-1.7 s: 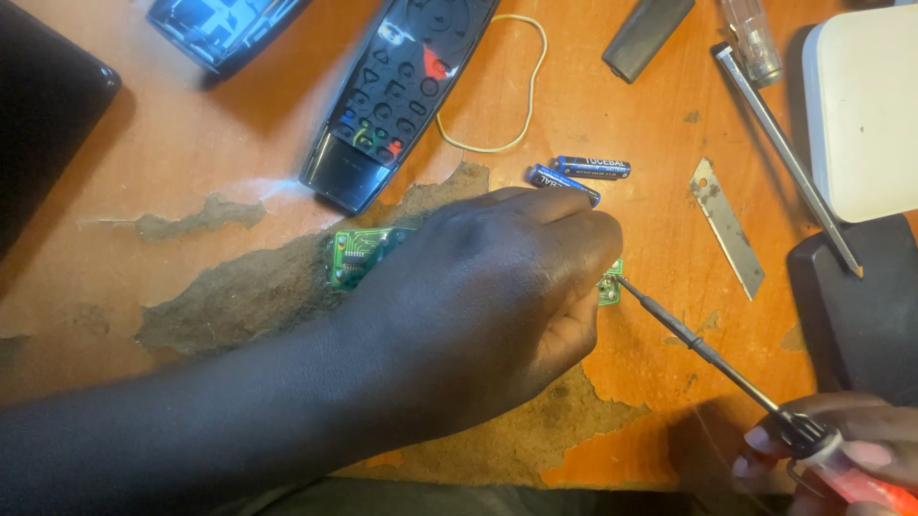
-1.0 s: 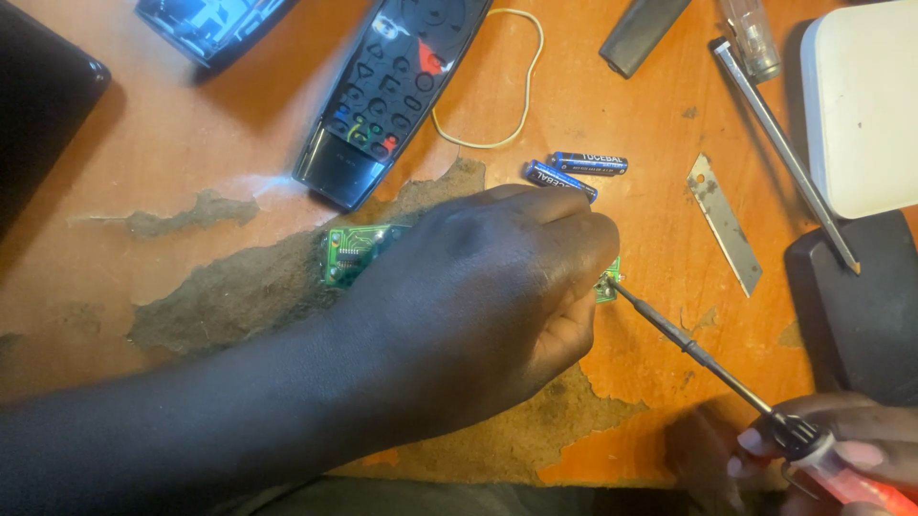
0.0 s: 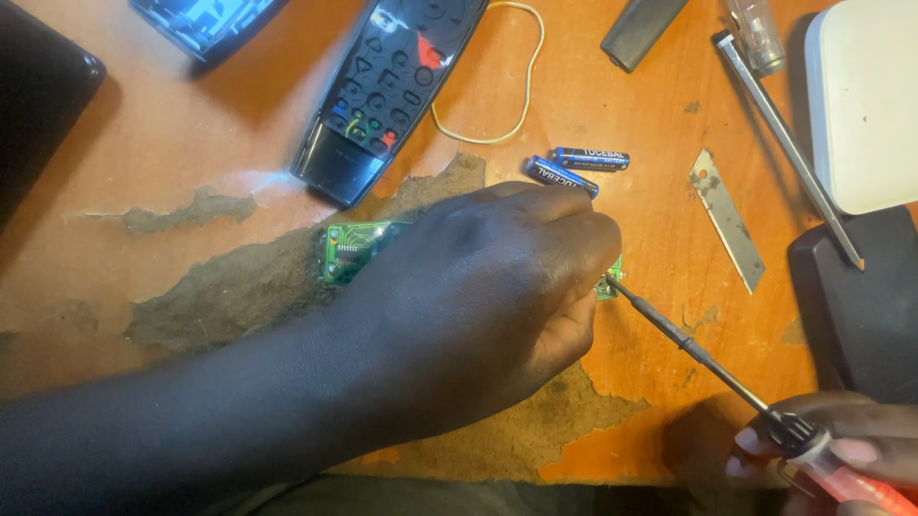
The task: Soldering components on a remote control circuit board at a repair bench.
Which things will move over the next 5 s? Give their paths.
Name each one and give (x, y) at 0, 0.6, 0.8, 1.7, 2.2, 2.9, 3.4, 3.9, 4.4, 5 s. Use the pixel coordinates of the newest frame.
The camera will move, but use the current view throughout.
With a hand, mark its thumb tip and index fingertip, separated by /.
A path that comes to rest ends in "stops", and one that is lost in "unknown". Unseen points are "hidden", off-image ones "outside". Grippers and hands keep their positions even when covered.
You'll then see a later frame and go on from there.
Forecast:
soldering iron with red-lit handle: (770, 416) (771, 420) (769, 419) (771, 420) (799, 424) (782, 414) stops
right hand: (819, 511)/(848, 427) (826, 444)/(752, 439) (824, 447)/(748, 439) (793, 499)/(794, 435) (803, 475)/(773, 446) (840, 505)/(854, 436) (795, 513)/(821, 432) (832, 502)/(856, 428) (835, 510)/(857, 430) outside/(853, 435)

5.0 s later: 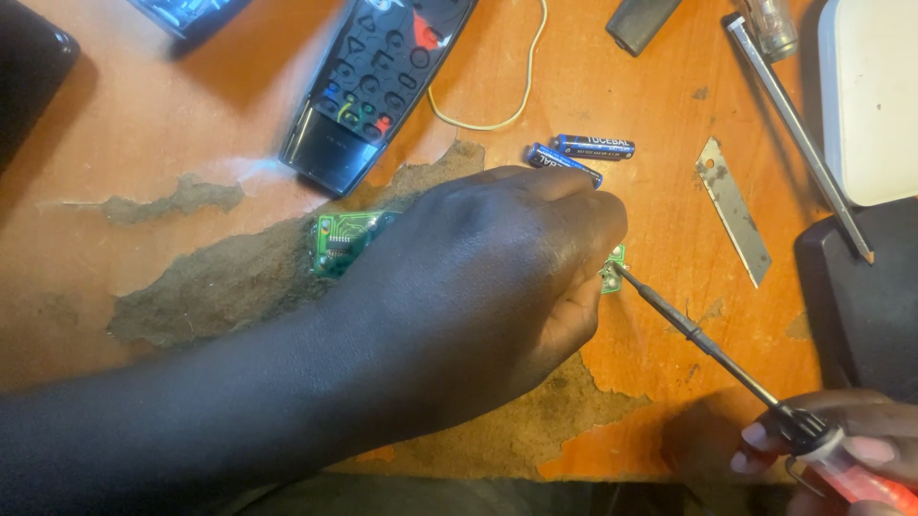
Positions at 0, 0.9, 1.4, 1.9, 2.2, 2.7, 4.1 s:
soldering iron with red-lit handle: (782, 411) (781, 412) (781, 412) (792, 414) (799, 416) (818, 415) outside
green remote circuit board: (350, 241) (352, 240) (351, 241) (352, 241) (353, 240) (354, 239) (483, 267)
left hand: (569, 276)/(563, 278) (566, 266)/(560, 280) (560, 269)/(559, 278) (563, 266)/(557, 278) (560, 266)/(556, 283) (564, 264)/(559, 281) (571, 287)/(560, 315)
right hand: outside/(860, 431) (810, 507)/(839, 430) outside/(865, 434) (860, 456)/(794, 434) (866, 438)/(770, 433) (826, 471)/(779, 436) outside

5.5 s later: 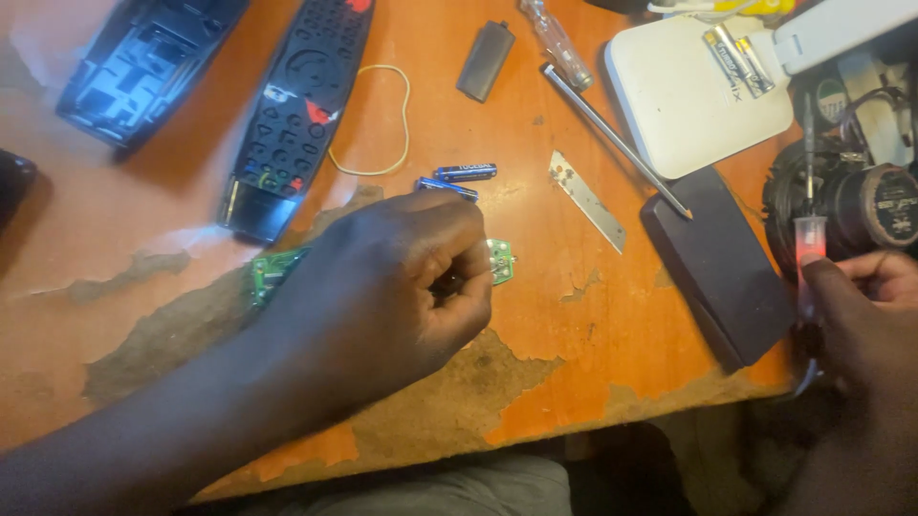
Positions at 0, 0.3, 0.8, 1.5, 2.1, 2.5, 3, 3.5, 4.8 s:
flat dark rectangular case: (720, 267) (720, 267) (720, 267) (720, 267) (720, 267) (720, 267) (713, 280) (794, 328) (762, 358)
left hand: (462, 276)/(450, 297) (467, 274)/(452, 299) (467, 267)/(452, 293) (465, 266)/(449, 294) (467, 269)/(453, 294) (464, 268)/(455, 295) (476, 265)/(456, 295) (475, 267)/(456, 297) (399, 158)/(385, 167)
right hand: (817, 254)/(836, 277) (809, 258)/(818, 277) (799, 257)/(820, 276) (794, 266)/(807, 324) (797, 264)/(801, 314) (849, 276)/(862, 289) (695, 340)/(776, 252) (779, 383)/(865, 298) (719, 414)/(770, 336)

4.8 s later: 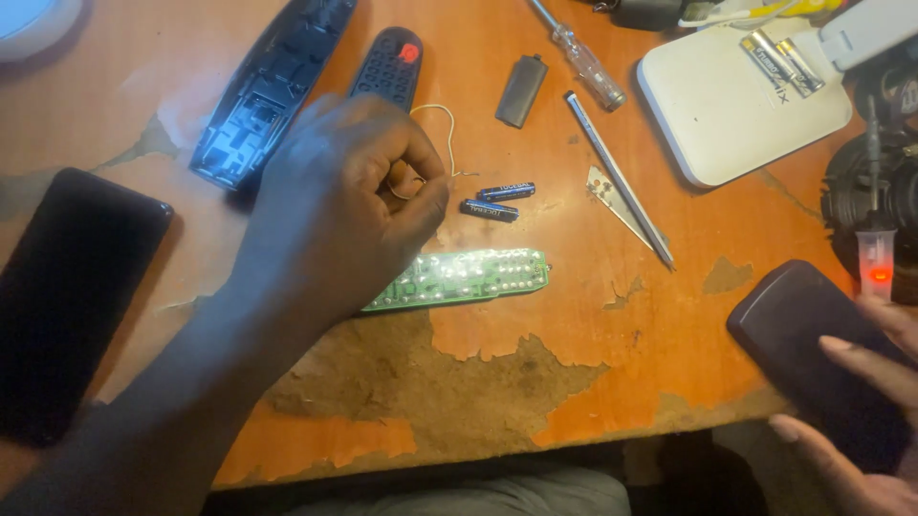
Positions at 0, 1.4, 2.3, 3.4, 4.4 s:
green remote circuit board: (423, 282) (534, 284) (527, 284) (545, 280) (533, 280)
short piece of solder wire: (462, 175) (414, 140) stops
flat dark rectangular case: (825, 365) (762, 310) stops
left hand: (439, 185)/(427, 194) (526, 280)/(535, 227) (525, 274)/(523, 233) (526, 269)/(524, 228) (527, 278)/(523, 231)
right hand: (778, 425)/(830, 342) (592, 303)/(574, 265) (596, 293)/(590, 274) (597, 294)/(594, 278) (591, 290)/(584, 274)

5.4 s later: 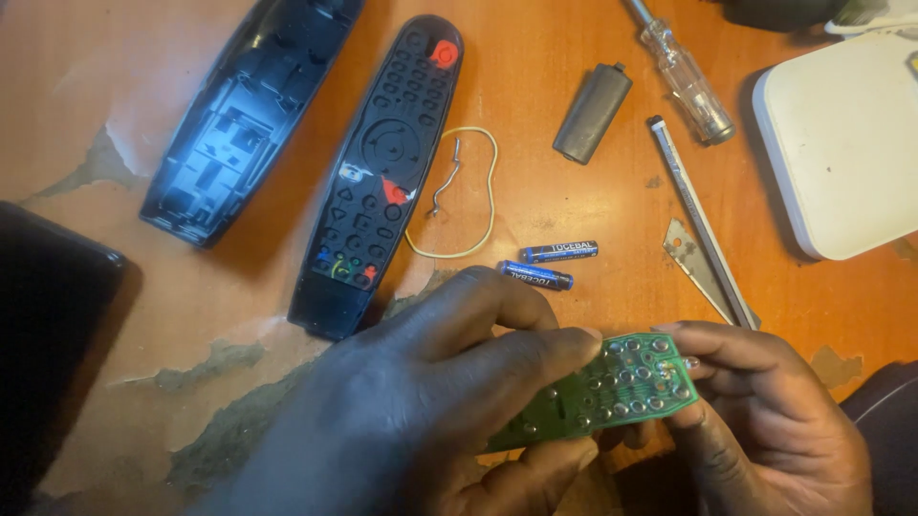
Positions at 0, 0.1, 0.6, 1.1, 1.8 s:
green remote circuit board: (559, 398) (553, 396) (498, 372) (476, 356) outside
left hand: (580, 436)/(587, 338) (600, 459)/(601, 341) (517, 270)/(581, 341) (495, 263)/(555, 297) unknown
right hand: (676, 403)/(681, 331) (675, 405)/(682, 342) (649, 402)/(644, 336) (645, 395)/(640, 334) (630, 417)/(609, 372)

